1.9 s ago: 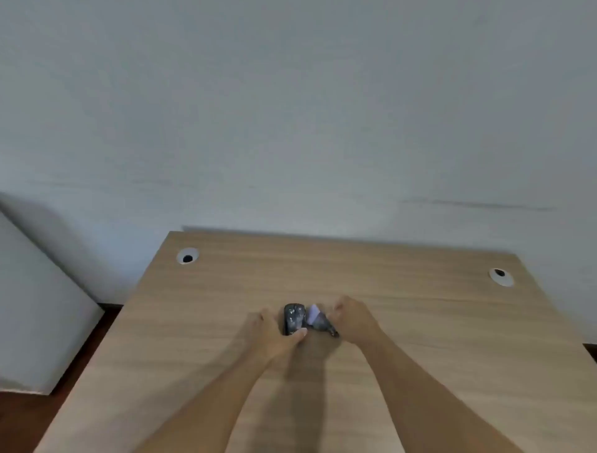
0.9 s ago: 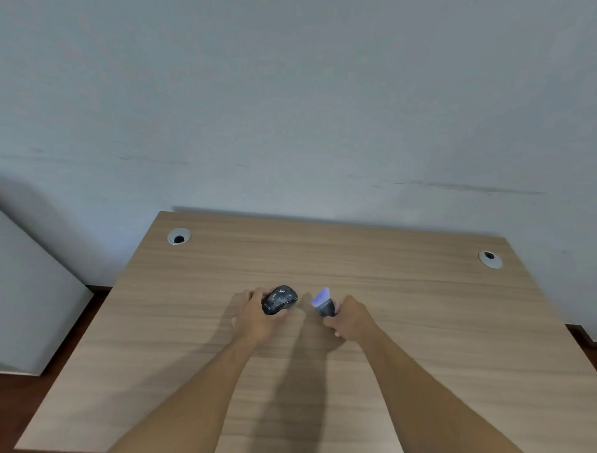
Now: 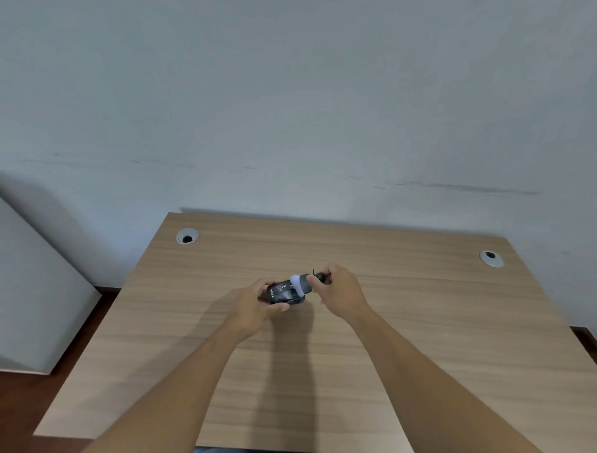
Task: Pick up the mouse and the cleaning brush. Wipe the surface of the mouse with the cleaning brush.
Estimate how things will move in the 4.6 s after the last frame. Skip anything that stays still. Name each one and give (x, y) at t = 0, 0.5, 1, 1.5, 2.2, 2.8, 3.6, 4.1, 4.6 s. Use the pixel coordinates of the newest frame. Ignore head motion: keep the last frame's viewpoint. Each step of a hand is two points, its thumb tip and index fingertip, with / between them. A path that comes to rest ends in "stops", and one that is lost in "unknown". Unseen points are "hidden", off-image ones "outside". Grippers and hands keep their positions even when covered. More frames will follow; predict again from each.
gray cleaning brush with white bristles: (307, 283) (309, 281) (315, 280) (324, 284) (305, 280) (304, 281) (284, 281) (279, 282) (304, 285)
left hand: (288, 311)/(282, 286) (287, 307)/(279, 285) (284, 306)/(279, 284) (284, 306)/(281, 281) (274, 308)/(271, 283) (270, 308)/(267, 286) (274, 308)/(274, 286) (274, 308)/(272, 289) (278, 307)/(273, 284)
right hand: (311, 277)/(320, 282) (316, 276)/(325, 285) (321, 278)/(338, 286) (330, 282)/(346, 288) (313, 275)/(329, 286) (311, 277)/(324, 288) (291, 275)/(304, 282) (286, 276)/(303, 286) (306, 281)/(320, 289)

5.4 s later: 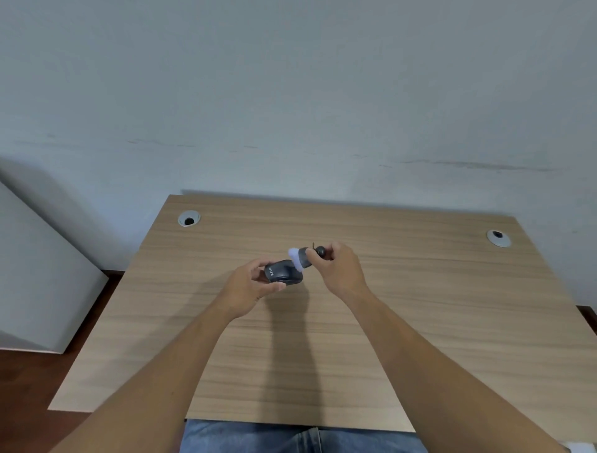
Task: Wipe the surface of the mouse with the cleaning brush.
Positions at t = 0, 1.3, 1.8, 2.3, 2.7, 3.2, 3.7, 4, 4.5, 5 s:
black computer mouse: (284, 273) (270, 269) (270, 269) (270, 267) (270, 264) (273, 259) (272, 259) (274, 257) (277, 266) (278, 266)
gray cleaning brush with white bristles: (304, 257) (300, 267) (301, 264) (296, 262) (295, 261) (288, 262) (293, 265) (286, 273) (300, 264) (305, 258)
left hand: (283, 289)/(279, 266) (268, 292)/(260, 271) (271, 290)/(264, 268) (276, 284)/(266, 264) (272, 269)/(263, 266) (271, 260)/(268, 261) (270, 259)/(268, 263) (266, 259)/(259, 261) (279, 278)/(269, 252) (280, 280)/(277, 261)
right hand: (311, 254)/(327, 267) (307, 260)/(316, 267) (311, 264)/(318, 270) (305, 261)/(314, 268) (303, 259)/(312, 268) (298, 265)/(305, 268) (300, 269)/(308, 273) (295, 273)/(305, 278) (306, 259)/(316, 269) (312, 247)/(319, 260)

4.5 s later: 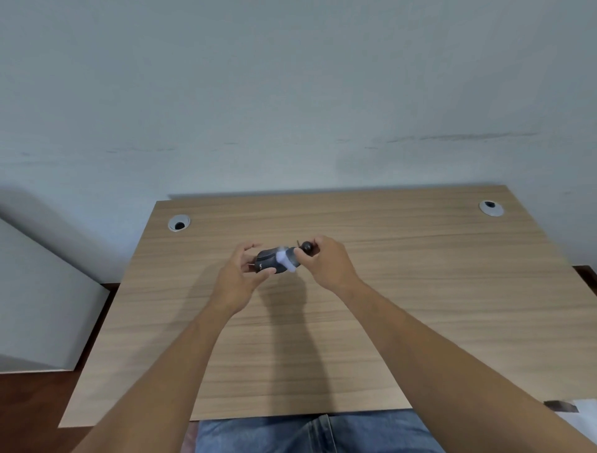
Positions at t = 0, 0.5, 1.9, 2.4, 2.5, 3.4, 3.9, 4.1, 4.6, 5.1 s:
black computer mouse: (271, 261) (271, 261) (275, 267) (261, 260) (269, 253) (263, 247) (266, 259) (271, 263) (285, 273) (276, 265)
gray cleaning brush with white bristles: (293, 256) (297, 250) (296, 257) (285, 258) (280, 263) (276, 264) (290, 250) (298, 249) (286, 253) (301, 249)
left hand: (273, 272)/(261, 248) (274, 274)/(269, 256) (276, 280)/(275, 262) (266, 264)/(264, 264) (262, 260)/(264, 260) (259, 250)/(263, 252) (273, 266)/(261, 249) (273, 276)/(269, 256) (268, 285)/(278, 276) (267, 280)/(269, 270)
right hand: (298, 251)/(309, 259) (302, 238)/(311, 250) (305, 252)/(313, 265) (297, 258)/(298, 267) (293, 262)/(293, 270) (287, 264)/(294, 271) (298, 248)/(309, 258) (304, 242)/(315, 252) (293, 240)/(305, 253) (305, 240)/(314, 248)

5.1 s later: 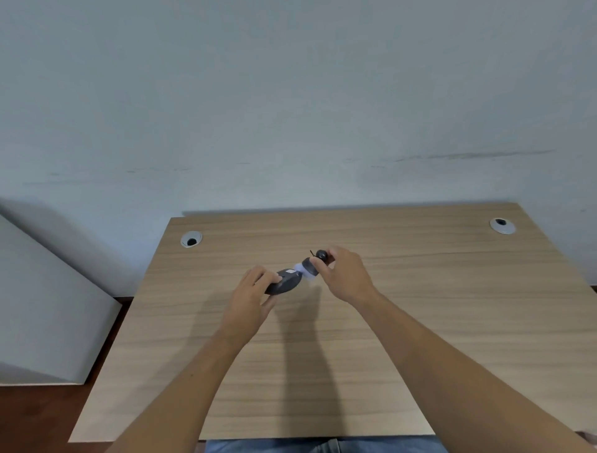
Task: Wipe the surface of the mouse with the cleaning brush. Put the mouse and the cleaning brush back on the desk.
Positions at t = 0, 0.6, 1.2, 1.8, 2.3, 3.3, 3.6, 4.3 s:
black computer mouse: (285, 282) (271, 264) (275, 260) (267, 263) (261, 267) (287, 283) (285, 281) (281, 294)
gray cleaning brush with white bristles: (310, 266) (292, 263) (282, 277) (286, 276) (291, 274) (308, 264) (315, 266) (322, 285)
left hand: (276, 296)/(278, 287) (275, 264)/(267, 269) (273, 260)/(275, 264) (270, 265)/(273, 270) (272, 267)/(272, 268) (292, 294)/(289, 282) (292, 288)/(288, 280) (288, 292)/(273, 296)
right hand: (314, 258)/(322, 265) (303, 261)/(306, 269) (295, 274)/(297, 282) (297, 276)/(302, 283) (301, 276)/(308, 282) (316, 260)/(325, 271) (324, 266)/(332, 278) (327, 296)/(327, 305)

